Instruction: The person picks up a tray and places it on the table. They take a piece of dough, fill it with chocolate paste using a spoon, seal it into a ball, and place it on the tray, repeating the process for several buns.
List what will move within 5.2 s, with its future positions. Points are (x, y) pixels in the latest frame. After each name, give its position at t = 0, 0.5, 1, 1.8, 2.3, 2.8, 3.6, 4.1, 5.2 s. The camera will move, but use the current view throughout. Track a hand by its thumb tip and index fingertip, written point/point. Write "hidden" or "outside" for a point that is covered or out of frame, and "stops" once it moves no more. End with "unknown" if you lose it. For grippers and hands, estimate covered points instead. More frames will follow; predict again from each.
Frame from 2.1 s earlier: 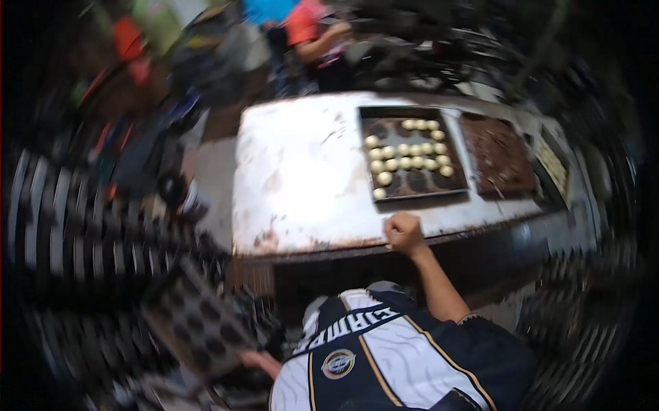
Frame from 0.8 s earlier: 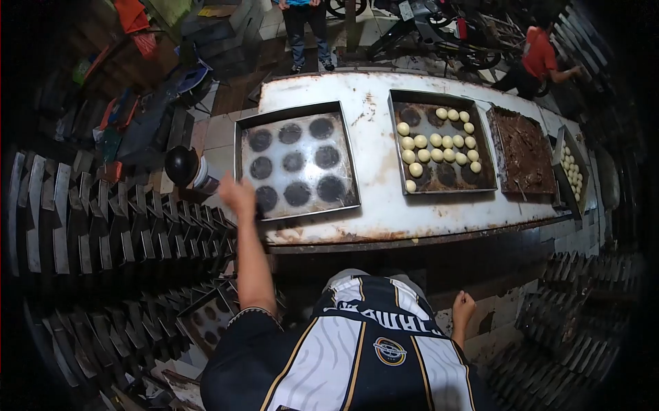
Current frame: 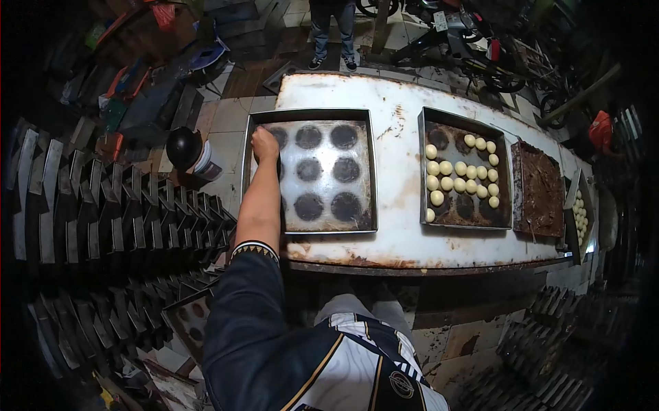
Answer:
metal spoon: (531, 230) (531, 230) (531, 230) (531, 230) (531, 230) (535, 220) (527, 225) (561, 207) (535, 232)
pale dough ball: (437, 197) (437, 197) (437, 197) (437, 197) (437, 184) (494, 224) (512, 226) (554, 232) (560, 246)
left hand: (265, 133)/(263, 134) (210, 155)/(205, 154) (263, 140)/(263, 142) (379, 179)/(375, 164) (446, 203)/(446, 195) (500, 219)/(497, 214) (512, 226)/(509, 222) (555, 230)/(552, 230) (553, 246)/(545, 232)
right hand: (425, 374)/(426, 380) (427, 367)/(428, 372) (443, 367)/(444, 373) (427, 362)/(425, 366) (523, 283)/(525, 281) (542, 225)/(541, 223) (533, 225)/(530, 224) (566, 220)/(568, 212) (550, 245)/(549, 238)

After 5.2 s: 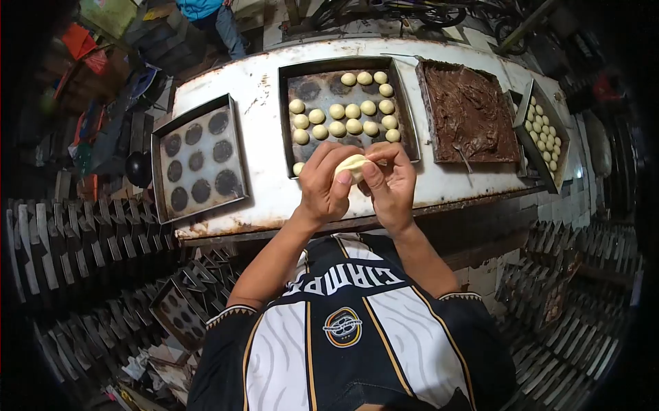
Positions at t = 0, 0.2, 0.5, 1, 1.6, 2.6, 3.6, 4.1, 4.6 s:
metal spoon: (463, 159) (463, 159) (463, 159) (463, 159) (463, 159) hidden (463, 144) (470, 152) (465, 155)
pale dough ball: (352, 167) (320, 175) (306, 176) (406, 192) (404, 194) (223, 182) stops
pale dough ball: (299, 169) (299, 169) (299, 169) (299, 169) (311, 160) (199, 237) (383, 162) (399, 163) (423, 161)
left hand: (354, 170)/(355, 152) (300, 178)/(311, 157) (298, 181)/(318, 162) (343, 164)/(357, 178) (324, 155)/(320, 154) (203, 233)/(200, 228) (397, 161)/(395, 162) (409, 163)/(406, 157) (432, 163)/(427, 158)
right hand: (366, 169)/(369, 160) (331, 189)/(336, 170) (306, 202)/(306, 192) (403, 187)/(409, 181) (396, 190)/(396, 186) (221, 185)/(214, 178) (472, 150)/(471, 148) (479, 156)/(473, 152) (473, 153)/(469, 156)

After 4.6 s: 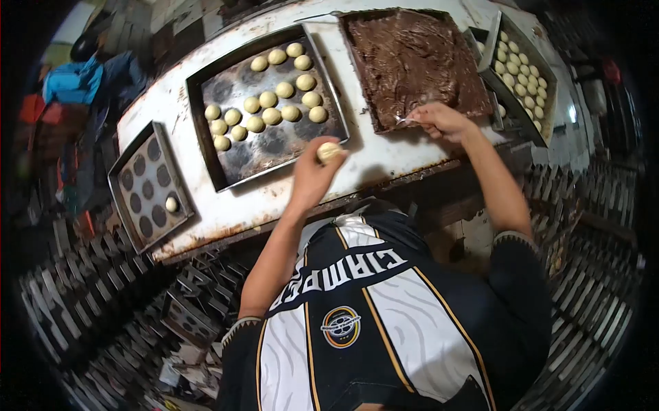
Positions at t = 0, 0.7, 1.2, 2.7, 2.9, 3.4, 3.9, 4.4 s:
metal spoon: (406, 121) (358, 130) (410, 129) stops
pale dough ball: (329, 153) (342, 130) (265, 151) (340, 186) (327, 181) (362, 172) (315, 171) (154, 187)
pale dough ball: (272, 116) (272, 116) (272, 116) (272, 116) (272, 116) (267, 119) (186, 245) (143, 298)
left hand: (342, 153)/(339, 145) (304, 104)/(348, 120) (271, 168)/(254, 138) (276, 163)/(281, 159) (278, 117)/(285, 127) (260, 108)/(265, 111) (187, 250)/(181, 248) (134, 298)/(137, 292)
right hand: (414, 118)/(410, 123) (395, 143)/(372, 132) (336, 153)/(341, 116) (332, 187)/(334, 178) (315, 185)/(315, 177) (347, 176)/(346, 170) (291, 182)/(294, 181) (144, 206)/(138, 198)

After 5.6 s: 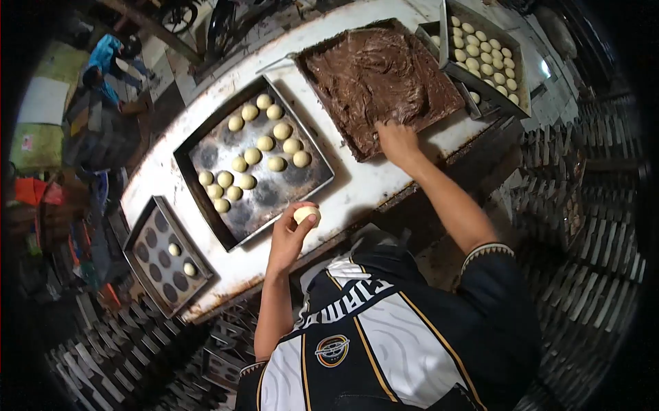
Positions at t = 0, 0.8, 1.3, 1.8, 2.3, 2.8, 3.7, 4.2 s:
metal spoon: (379, 127) (383, 139) (343, 128) (331, 162) (386, 150) stops
pale dough ball: (306, 216) (285, 202) (363, 175) (288, 189) (243, 257) (209, 321) (341, 216) (338, 212)
pale dough ball: (276, 163) (276, 163) (276, 163) (276, 163) (276, 163) (276, 163) (276, 163) (282, 178)
left hand: (313, 215)/(313, 208) (288, 195)/(287, 188) (370, 169)/(371, 166) (252, 191)/(286, 184) (236, 284)/(235, 259) (186, 347)/(188, 332) (279, 204)/(286, 202) (275, 170)/(275, 169)
right hand: (386, 132)/(385, 130) (386, 137)/(381, 138) (371, 139)/(358, 129) (365, 165)/(342, 162) (250, 294)/(241, 257) (204, 348)/(195, 344) (333, 219)/(334, 209) (323, 218)/(323, 213)

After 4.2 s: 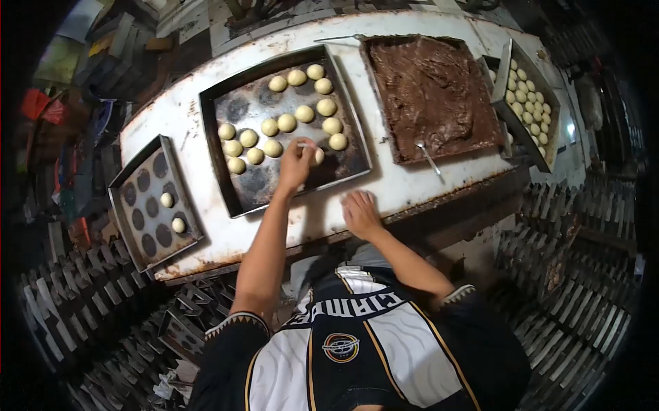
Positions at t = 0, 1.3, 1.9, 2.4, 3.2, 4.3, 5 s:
metal spoon: (429, 160) hidden (432, 162) (449, 146) (420, 146) (427, 160) (427, 160)
pale dough ball: (357, 207) (158, 171) stops
pale dough ball: (315, 155) (181, 289) (292, 248) (345, 194) (404, 175) (297, 188) (175, 365)
left hand: (313, 145)/(311, 144) (179, 286)/(183, 279) (304, 249)/(307, 237) (352, 191)/(351, 186) (412, 172)/(410, 170) (319, 196)/(294, 160) (209, 325)/(185, 305)
right hand: (346, 208)/(347, 203) (185, 228)/(187, 228) (429, 170)/(450, 165) (458, 151)/(451, 145) (428, 149)/(421, 142) (391, 173)/(394, 145) (218, 358)/(196, 359)

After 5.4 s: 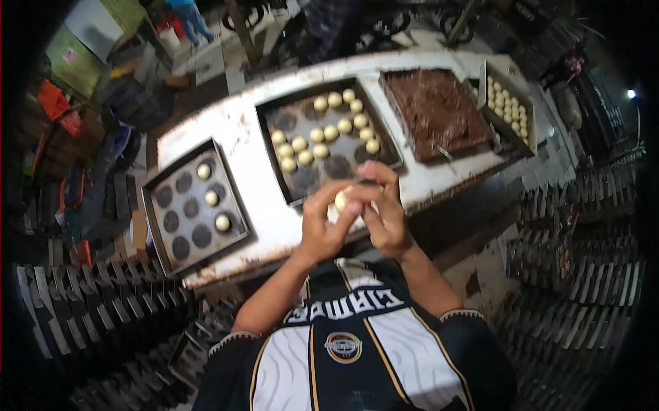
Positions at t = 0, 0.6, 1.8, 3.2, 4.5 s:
metal spoon: (447, 156) (447, 156) hidden (449, 130) (459, 114)
pale dough ball: (347, 200) (385, 183) (170, 201) (225, 181) (225, 181)
pale dough ball: (320, 151) (321, 151) (254, 275) (380, 179) (437, 143)
left hand: (355, 204)/(357, 191) (336, 144)/(326, 133) (236, 270)/(234, 264) (402, 162)/(398, 159) (444, 122)/(451, 130)
right hand: (358, 206)/(352, 194) (375, 191)/(376, 188) (161, 204)/(156, 197) (452, 140)/(448, 136) (470, 122)/(463, 110)

